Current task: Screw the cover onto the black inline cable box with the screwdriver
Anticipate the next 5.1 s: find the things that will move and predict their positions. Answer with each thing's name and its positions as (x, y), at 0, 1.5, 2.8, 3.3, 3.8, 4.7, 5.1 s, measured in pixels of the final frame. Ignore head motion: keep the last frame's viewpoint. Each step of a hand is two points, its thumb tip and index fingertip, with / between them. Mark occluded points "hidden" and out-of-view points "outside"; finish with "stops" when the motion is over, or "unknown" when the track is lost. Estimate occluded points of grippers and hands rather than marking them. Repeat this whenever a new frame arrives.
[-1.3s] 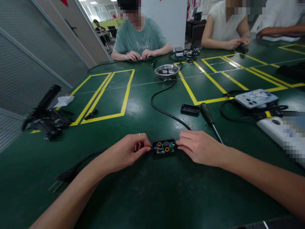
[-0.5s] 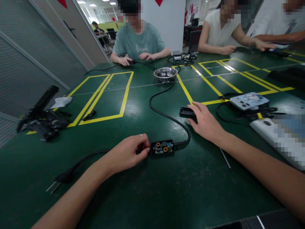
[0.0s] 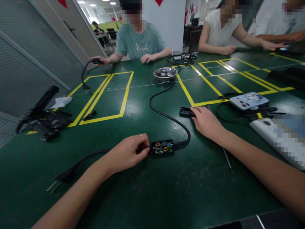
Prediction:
black plastic box cover: (188, 113) (174, 134) (159, 146) (169, 145) stops
green-handled screwdriver: (224, 151) (224, 151) (224, 151) (224, 151) (219, 133) (229, 100) (226, 101)
left hand: (149, 149)/(148, 151) (149, 150)/(150, 151) (149, 152)/(150, 152) (155, 146)/(155, 127) (176, 156)/(174, 134) (174, 157)/(173, 135) (171, 156)/(174, 146)
right hand: (193, 117)/(191, 108) (180, 141)/(171, 125) (171, 153)/(163, 144) (188, 116)/(189, 110) (205, 118)/(215, 116) (231, 90)/(233, 91) (221, 98)/(224, 94)

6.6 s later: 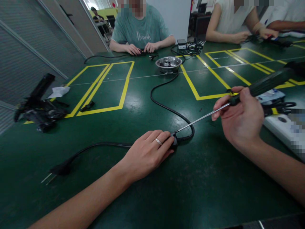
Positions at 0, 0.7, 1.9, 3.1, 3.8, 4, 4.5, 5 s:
black plastic box cover: (172, 141) (172, 141) (172, 141) (172, 141) (172, 141) (167, 140) (167, 134) (167, 135)
black plastic box base: (172, 147) (172, 147) (172, 147) (172, 147) (172, 147) (168, 148) (168, 141) (167, 141)
green-handled screwdriver: (237, 100) (235, 101) (235, 100) (233, 101) (245, 89) (263, 82) (258, 84) (210, 108)
tiny black screw: (201, 109) (201, 109) (201, 109) (201, 109) (201, 109) (201, 110) (193, 113) (156, 135)
left hand: (171, 150)/(174, 139) (171, 149)/(173, 140) (171, 150)/(176, 137) (169, 150)/(175, 137) (169, 149)/(175, 136) (165, 152)/(167, 134) (161, 146)/(162, 134) (154, 130)/(160, 135)
right hand: (248, 87)/(234, 88) (245, 90)/(233, 90) (243, 87)/(235, 89) (236, 92)/(226, 97) (259, 74)/(245, 82) (285, 66)/(275, 69) (272, 71)/(263, 73) (223, 97)/(211, 102)

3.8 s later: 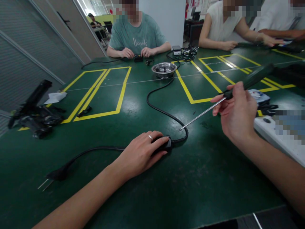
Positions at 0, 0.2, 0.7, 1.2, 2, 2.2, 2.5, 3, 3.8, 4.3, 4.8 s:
black plastic box cover: (164, 144) (161, 143) (162, 137) stops
black plastic box base: (164, 149) (162, 150) (163, 144) stops
green-handled screwdriver: (229, 95) (245, 89) (240, 91) (200, 112) (197, 113) (197, 113) (199, 112) stops
tiny black screw: (194, 113) (195, 113) (187, 116) (151, 139) (153, 139) (153, 138) (153, 138) (153, 139) hidden hidden hidden
left hand: (164, 152)/(170, 139) (161, 155)/(163, 137) (156, 149)/(157, 137) (149, 134)/(156, 139) (150, 136)/(156, 143) (151, 139)/(155, 144) (153, 141)/(154, 143) (154, 146)/(158, 134) (156, 147)/(160, 137) stops
right hand: (239, 82)/(229, 89) (259, 76)/(252, 78) (249, 80)/(243, 81) (210, 103)/(200, 107) (210, 102)/(197, 109) (209, 102)/(197, 109) (212, 101)/(199, 108) (212, 103)/(200, 106) (206, 110)/(199, 103) (202, 111)/(198, 107) (201, 113)/(198, 109)

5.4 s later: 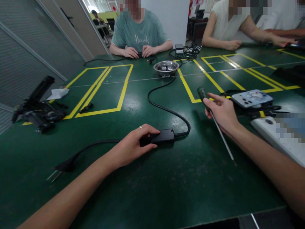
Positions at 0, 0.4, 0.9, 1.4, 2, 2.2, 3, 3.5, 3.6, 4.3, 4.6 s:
black plastic box cover: (163, 135) (163, 135) (163, 135) (163, 135) (163, 136) (159, 132) (118, 110) (120, 108) (136, 115) (184, 114) (195, 109)
black plastic box base: (163, 141) (163, 141) (163, 141) (163, 141) (164, 142) (160, 138) (121, 114) (123, 113) (122, 113) (120, 115) (120, 115)
circuit board with black power cable: (163, 137) (163, 137) (163, 137) (163, 137) (163, 138) (159, 134) (118, 112) stops
green-handled screwdriver: (213, 118) (214, 119) (212, 120) (211, 122) (210, 126) (217, 118) stops
left hand: (156, 146)/(160, 134) (156, 146)/(161, 134) (158, 146)/(161, 131) (158, 145)/(162, 132) (159, 146)/(163, 132) (154, 140)/(159, 127) (119, 114)/(116, 106) (124, 114)/(119, 105) (137, 123)/(133, 111) (144, 132)/(145, 119) (124, 116)/(116, 108)
right hand: (204, 99)/(205, 93) (201, 103)/(201, 97) (201, 104)/(202, 96) (200, 105)/(201, 96) (198, 112)/(201, 104) (197, 112)/(200, 104) (198, 112)/(201, 105) (199, 105)/(200, 103) (190, 115)/(189, 106) (190, 115)/(188, 109) (202, 100)/(197, 100)

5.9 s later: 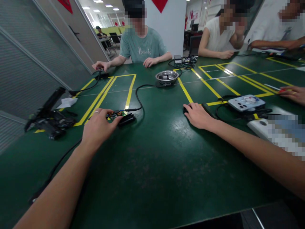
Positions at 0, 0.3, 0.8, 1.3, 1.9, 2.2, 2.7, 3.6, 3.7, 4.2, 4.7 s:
black plastic box cover: (189, 110) (191, 111) (191, 111) (191, 111) (191, 111) (191, 111) (191, 111) (191, 111) (191, 111) (191, 115) (195, 108)
black plastic box base: (127, 120) (127, 120) (147, 118) (173, 136) (176, 145) (177, 148) (172, 145) stops
circuit board with black power cable: (115, 114) (116, 113) (122, 114) (147, 125) (168, 144) stops
left hand: (122, 117)/(113, 113) (122, 116)/(111, 111) (130, 117)/(120, 113) (151, 131)/(144, 122) (170, 153)/(166, 140) (169, 154)/(169, 141) (166, 152)/(170, 140) (157, 145)/(158, 145) (158, 147)/(160, 143) (162, 151)/(165, 137) (162, 151)/(166, 137)
right hand: (185, 111)/(184, 103) (150, 122)/(149, 113) (150, 121)/(147, 120) (180, 145)/(172, 140) (181, 145)/(176, 137) (182, 144)/(177, 141) (184, 141)/(177, 139) (183, 136)/(182, 135) (187, 124)/(185, 119) (194, 120)/(193, 111) (198, 113)/(199, 101)

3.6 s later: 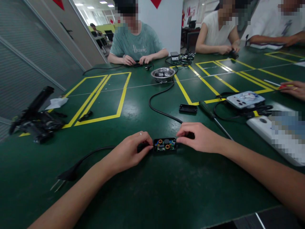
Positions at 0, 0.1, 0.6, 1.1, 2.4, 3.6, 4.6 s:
black plastic box cover: (188, 109) (188, 109) (188, 114) (192, 106) (162, 143) (170, 142) (170, 142)
green-handled screwdriver: (214, 119) (214, 119) (214, 119) (214, 119) (214, 119) (211, 115) (226, 96)
left hand: (151, 147)/(153, 147) (153, 149)/(155, 145) (156, 154)/(161, 139) (157, 154)/(161, 139) (151, 148)/(149, 149) (168, 153)/(173, 136) (166, 155)/(176, 147)
right hand: (179, 138)/(178, 136) (184, 124)/(181, 118) (191, 119)/(190, 110) (195, 112)/(196, 100) (172, 152)/(164, 143) (205, 94)/(207, 104) (217, 96)/(227, 82)

